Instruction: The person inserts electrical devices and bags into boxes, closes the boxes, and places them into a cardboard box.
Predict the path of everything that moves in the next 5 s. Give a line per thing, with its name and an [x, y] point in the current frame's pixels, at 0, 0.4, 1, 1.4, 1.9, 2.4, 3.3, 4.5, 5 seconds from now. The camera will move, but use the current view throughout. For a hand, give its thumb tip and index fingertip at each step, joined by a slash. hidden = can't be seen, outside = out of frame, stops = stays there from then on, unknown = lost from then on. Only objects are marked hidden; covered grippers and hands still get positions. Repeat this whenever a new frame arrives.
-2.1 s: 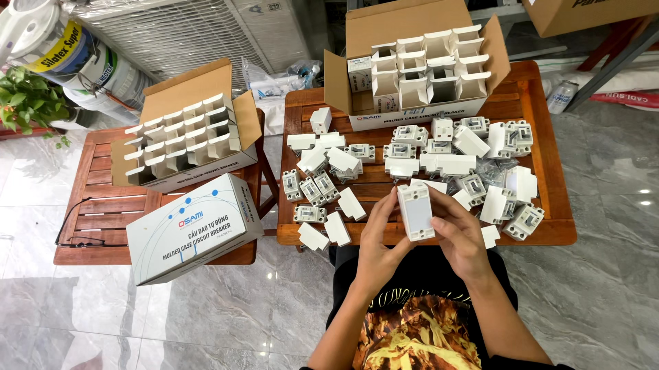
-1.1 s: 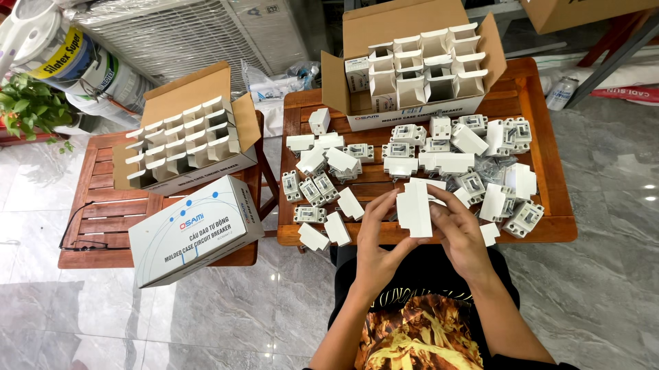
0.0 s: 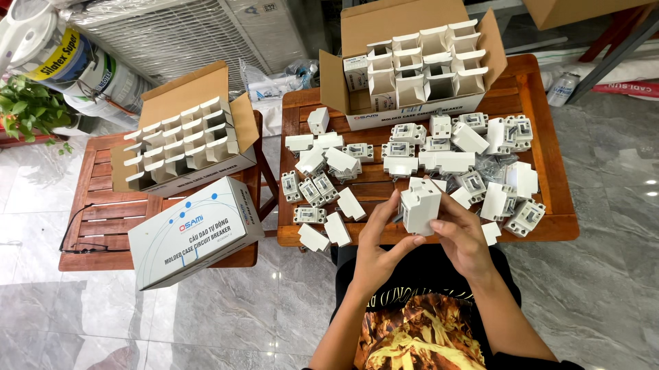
white circuit breaker: [420, 207] [418, 206] [426, 205] [430, 202] [432, 201] [429, 201] [424, 212] [420, 209] [441, 199]
left hand: [422, 238]/[399, 191] [417, 235]/[401, 194] [418, 236]/[410, 200] [419, 232]/[416, 200] [416, 227]/[419, 200] [413, 224]/[417, 199] [421, 231]/[409, 193] [417, 227]/[406, 194] [414, 193]/[417, 170]
right hand: [432, 222]/[424, 184] [442, 215]/[426, 194] [446, 204]/[425, 185] [448, 202]/[426, 198] [450, 200]/[429, 198] [448, 200]/[426, 200] [442, 199]/[432, 200] [440, 200]/[430, 199] [431, 210]/[443, 189]

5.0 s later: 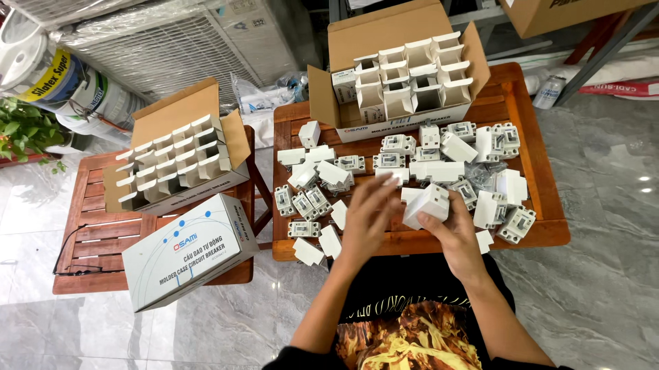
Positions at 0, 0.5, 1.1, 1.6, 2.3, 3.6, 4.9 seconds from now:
white circuit breaker: [426, 207] [458, 210] [430, 219] [390, 224] stops
small white product box: [370, 98] [369, 96] [381, 223] [385, 233] stops
left hand: [399, 202]/[401, 180] [382, 109]/[365, 102] [397, 229]/[373, 209] [411, 245]/[381, 222] stops
right hand: [417, 218]/[428, 197] [446, 218]/[461, 198] [423, 232]/[433, 207] [376, 240]/[392, 212] [382, 235]/[397, 219] [385, 235]/[387, 219] [386, 237]/[393, 231]

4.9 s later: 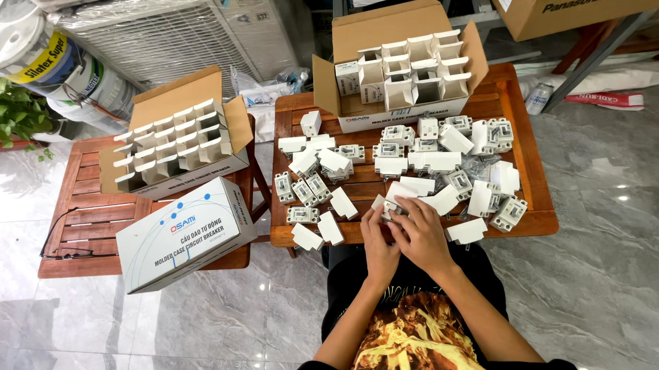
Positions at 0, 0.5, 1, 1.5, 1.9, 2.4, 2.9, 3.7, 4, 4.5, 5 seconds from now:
small clear bag of screws: hidden hidden hidden [480, 160] [492, 153] [431, 184] [409, 204] [399, 209] [400, 211] hidden hidden
left hand: [408, 230]/[380, 207] [399, 229]/[387, 212] [399, 228]/[388, 215] [393, 225]/[384, 213] [398, 230]/[386, 212] [430, 205]/[410, 171] [400, 209]/[398, 194] [378, 226]/[370, 208] [380, 226]/[375, 211] [383, 219]/[385, 216] [382, 216]/[378, 198]
right hand: [388, 222]/[394, 216] [398, 220]/[407, 216] [404, 227]/[410, 222] [480, 167]/[476, 163] [483, 154]/[481, 159] [445, 177]/[438, 174] [420, 211]/[409, 204] [399, 208]/[401, 206] [394, 217]/[400, 210] [399, 221]/[398, 213] [405, 205]/[398, 197]

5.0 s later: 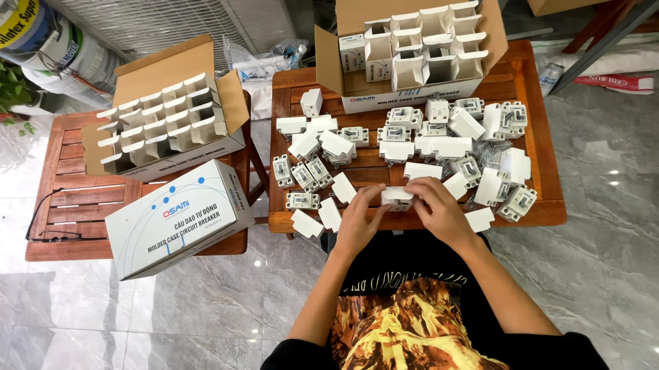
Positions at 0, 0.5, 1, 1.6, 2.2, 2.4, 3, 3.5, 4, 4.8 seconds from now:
small white product box: [397, 197] [398, 199] [399, 197] [399, 196] [397, 197] [398, 198] [399, 198] [400, 196] [380, 66] [352, 59]
left hand: [387, 205]/[383, 187] [389, 201]/[393, 195] [389, 205]/[392, 202] [390, 205]/[392, 203] [391, 212]/[397, 209] [392, 212]/[397, 207] [386, 210]/[386, 209] [392, 204]/[391, 193] [379, 124]/[364, 97] [375, 120]/[368, 112]
right hand: [412, 194]/[405, 186] [406, 203]/[398, 194] [405, 205]/[399, 199] [404, 204]/[401, 200] [404, 204]/[402, 201] [405, 205]/[397, 201] [407, 211]/[397, 206] [402, 207]/[397, 183] [385, 79]/[387, 46] [360, 66]/[359, 52]

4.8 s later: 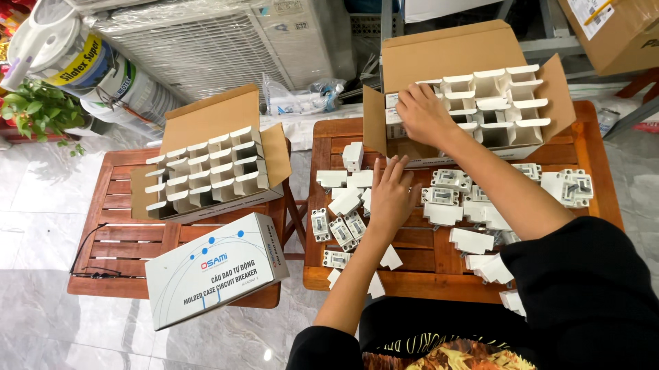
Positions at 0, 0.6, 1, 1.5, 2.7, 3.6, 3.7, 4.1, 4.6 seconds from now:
small white product box: [396, 116] [399, 132] stops
white circuit breaker: [512, 301] [512, 301] [512, 301] [523, 314] [511, 304] [503, 300] [505, 302] [522, 317] [506, 302]
left hand: [420, 184]/[412, 174] [419, 193]/[415, 183] [461, 269]/[465, 253] [474, 342]/[481, 329] [514, 337]/[489, 283] [507, 338]/[483, 281] [509, 340]/[484, 282] [528, 361]/[504, 297] [510, 338]/[485, 283]
right hand: [404, 123]/[404, 110] [496, 160]/[498, 134] [639, 318]/[645, 305] [540, 330]/[534, 304] [546, 298]/[528, 280] [518, 352]/[528, 279] [514, 346]/[526, 279] [524, 350]/[534, 282] [531, 313]/[520, 275]

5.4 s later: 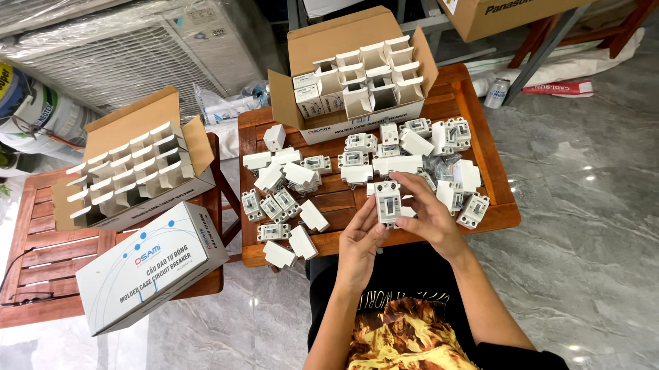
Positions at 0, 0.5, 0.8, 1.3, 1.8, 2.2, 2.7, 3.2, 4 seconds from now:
left hand: [384, 226]/[374, 198] [386, 225]/[376, 198] [388, 227]/[378, 198] [395, 234]/[385, 200] [390, 236]/[379, 201] [381, 234]/[373, 200] [380, 232]/[375, 198] [389, 234]/[379, 200] [377, 223]/[388, 201]
right hand: [397, 217]/[392, 177] [392, 226]/[390, 196] [394, 228]/[393, 198] [404, 233]/[399, 209] [401, 238]/[397, 230] [410, 235]/[405, 202] [411, 226]/[402, 200] [414, 218]/[406, 191] [407, 215]/[404, 191]

